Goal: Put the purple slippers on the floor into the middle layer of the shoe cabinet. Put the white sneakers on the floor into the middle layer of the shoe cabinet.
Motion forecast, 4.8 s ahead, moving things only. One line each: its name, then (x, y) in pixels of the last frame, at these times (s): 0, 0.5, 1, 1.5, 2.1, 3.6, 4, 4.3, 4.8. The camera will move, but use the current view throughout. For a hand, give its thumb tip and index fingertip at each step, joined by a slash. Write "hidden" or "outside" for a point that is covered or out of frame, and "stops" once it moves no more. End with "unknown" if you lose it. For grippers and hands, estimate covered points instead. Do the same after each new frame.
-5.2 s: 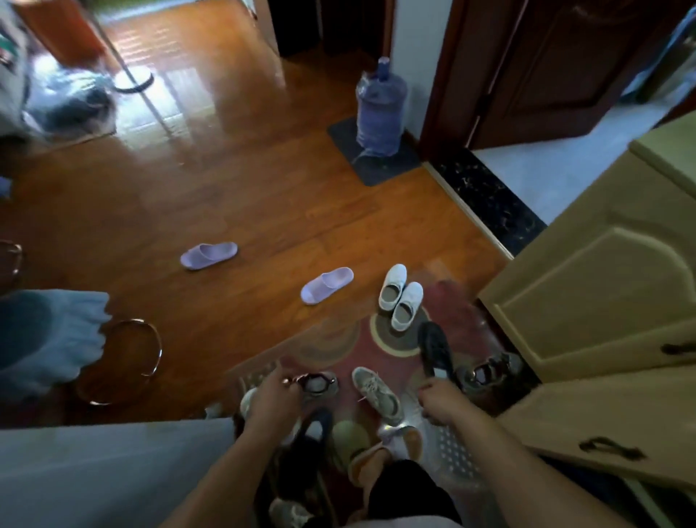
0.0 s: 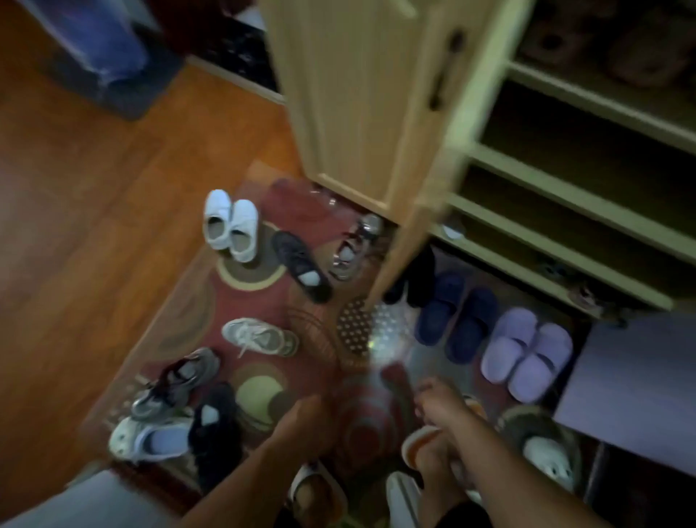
white sneaker: (217, 219) (217, 219) (217, 219) (211, 223) (205, 339) (341, 356) (341, 356) (341, 356) hidden
white sneaker: (244, 230) (244, 230) (244, 230) (239, 231) (279, 328) (383, 378) (383, 378) (383, 378) hidden
light purple slipper: (508, 344) (508, 344) (508, 344) (508, 344) (508, 344) (508, 344) (508, 344) (508, 344) (530, 333)
light purple slipper: (541, 363) (541, 363) (541, 363) (541, 363) (541, 363) (541, 363) (541, 363) (541, 363) (581, 344)
left hand: (339, 415)/(337, 407) (150, 443)/(148, 457) (186, 301)/(186, 302) (208, 246)/(204, 248) (202, 338)/(198, 353) (427, 387)/(419, 382) (451, 358)/(445, 358) unknown
right hand: (421, 397)/(414, 392) (236, 377)/(225, 376) (249, 284)/(248, 291) (235, 259)/(233, 251) (266, 345)/(276, 341) (463, 371)/(457, 362) (535, 341)/(534, 346) (507, 351)/(510, 345) (535, 346)/(553, 323)

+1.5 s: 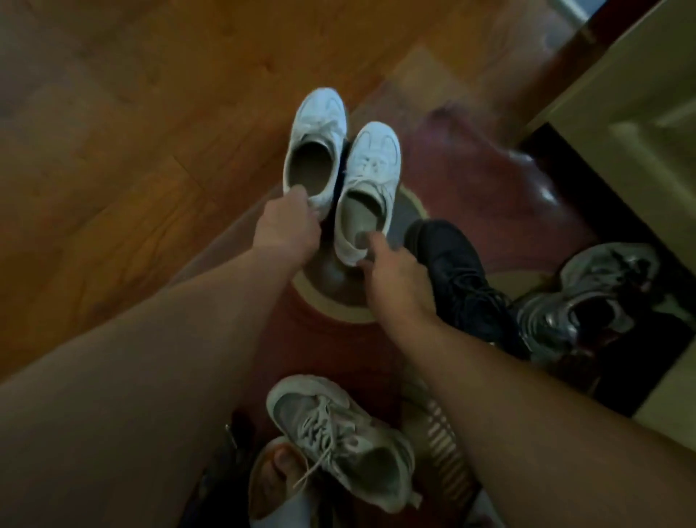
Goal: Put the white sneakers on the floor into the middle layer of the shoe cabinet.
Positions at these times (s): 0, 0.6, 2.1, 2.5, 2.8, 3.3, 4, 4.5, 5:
white sneaker: (315, 152) outside outside stops
white sneaker: (368, 192) outside outside stops
right hand: (366, 261)/(365, 240) outside outside outside outside outside unknown

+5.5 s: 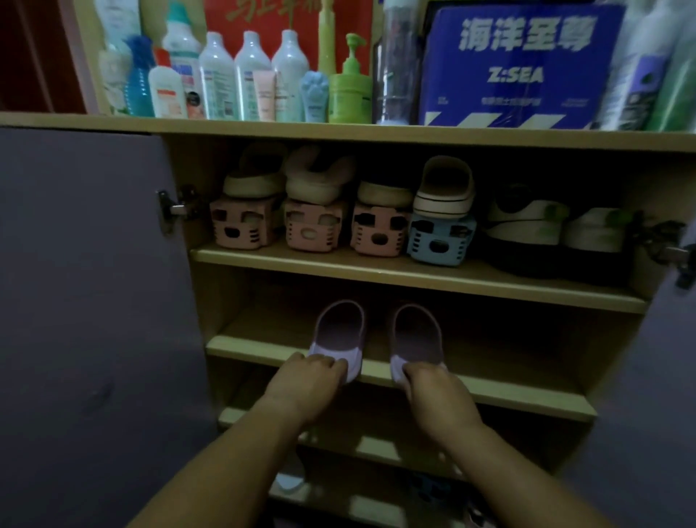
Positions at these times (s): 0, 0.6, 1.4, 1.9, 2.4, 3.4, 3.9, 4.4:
light purple slipper: (338, 339) (258, 312) (252, 312) stops
light purple slipper: (416, 342) (354, 328) (301, 317) stops
dark blue slipper: outside outside outside outside outside outside (246, 472) (273, 429)
dark blue slipper: outside outside outside outside outside outside (320, 456) (407, 351)
left hand: (325, 385)/(341, 370) (246, 340)/(244, 339) (246, 419)/(247, 378) outside outside outside/(258, 526) (261, 519)/(263, 479) (281, 446)/(293, 445)
right hand: (403, 378)/(397, 369) (334, 351)/(337, 360) (299, 386)/(301, 355) outside outside outside outside/(297, 478) (385, 370)/(416, 357)

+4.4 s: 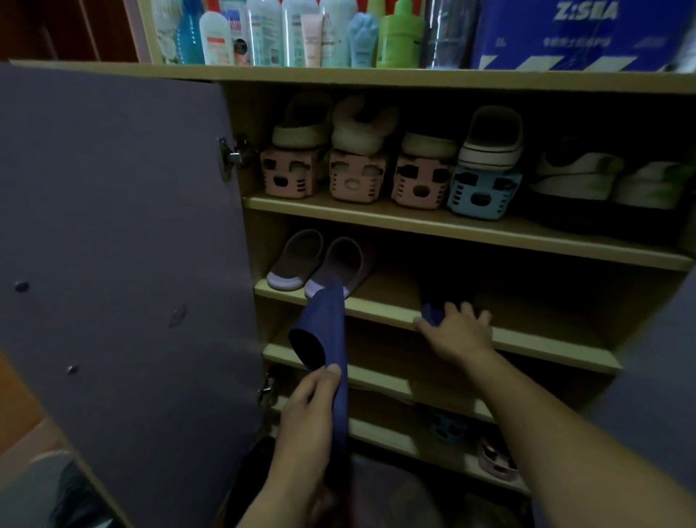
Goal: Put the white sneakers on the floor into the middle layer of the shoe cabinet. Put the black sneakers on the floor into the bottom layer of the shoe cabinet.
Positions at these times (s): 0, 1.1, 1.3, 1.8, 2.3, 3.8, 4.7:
white sneaker: outside outside outside outside outside (365, 395) (408, 441)
white sneaker: outside outside outside outside outside (540, 345) (572, 297)
light purple slipper: (295, 260) (305, 258) (307, 259) stops
dark blue slipper: (324, 348) (393, 283) stops
dark blue slipper: (440, 299) (436, 286) (436, 286) (443, 292) stops
left hand: (332, 361)/(340, 363) (354, 295)/(340, 281) (361, 292)/(345, 282) (328, 398)/(320, 361) outside (367, 445)/(340, 455) (419, 462)/(422, 442)
right hand: (419, 314)/(448, 307) (413, 291)/(424, 310) (413, 292)/(423, 300) (403, 331)/(411, 311) outside (529, 372)/(561, 367) (441, 428)/(449, 388)

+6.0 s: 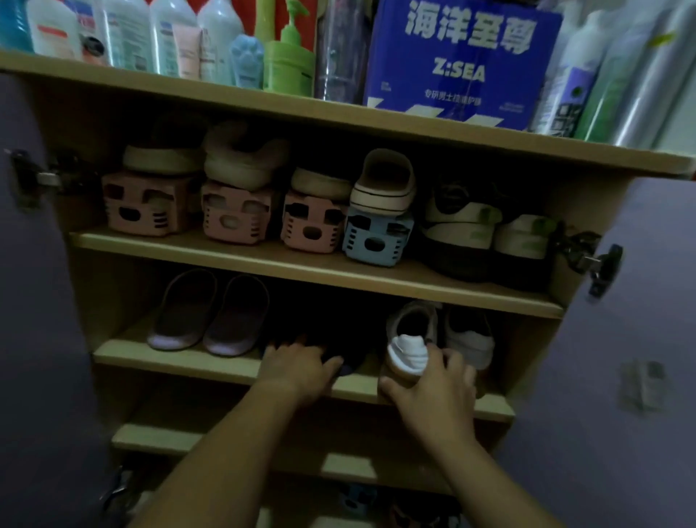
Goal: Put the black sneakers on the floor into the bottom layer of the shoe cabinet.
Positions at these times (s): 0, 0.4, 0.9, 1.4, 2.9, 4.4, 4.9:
white sneaker: (411, 342) (411, 331) (416, 327) stops
left hand: (340, 357)/(330, 349) (342, 358)/(334, 353) (336, 389)/(327, 345) outside unknown
right hand: (385, 375)/(426, 339) (395, 353)/(428, 330) (406, 366)/(429, 336) outside unknown

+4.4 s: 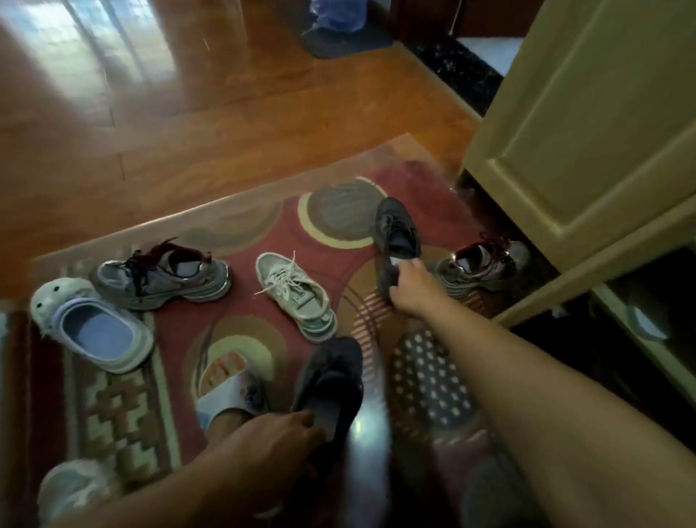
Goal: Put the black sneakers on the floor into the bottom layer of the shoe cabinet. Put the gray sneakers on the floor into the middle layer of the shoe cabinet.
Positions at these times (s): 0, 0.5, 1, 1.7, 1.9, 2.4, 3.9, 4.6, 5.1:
black sneaker: (326, 397) (333, 428) (524, 511) (606, 415) (600, 422) (600, 422) (600, 422) hidden hidden
black sneaker: (397, 242) (395, 327) outside outside outside outside hidden hidden hidden
gray sneaker with dark red laces: (163, 278) (163, 278) (163, 278) (163, 278) (163, 278) (163, 278) (182, 288) (306, 307) (304, 291)
gray sneaker with dark red laces: (482, 268) (482, 268) (482, 268) (482, 268) (482, 268) (482, 268) (482, 268) (489, 261) (430, 281)
left hand: (317, 468)/(315, 445) (340, 474)/(345, 458) outside (601, 468)/(616, 446) (582, 486)/(595, 465) (340, 444)/(329, 421) (176, 249)/(166, 261) (296, 318)/(292, 312) (293, 300)/(292, 294)
right hand: (389, 287)/(397, 271) (388, 374)/(403, 358) outside outside/(652, 517) (681, 524)/(669, 509) (461, 466)/(465, 446) (373, 359)/(377, 358) (419, 269)/(435, 260) (407, 297)/(419, 286)

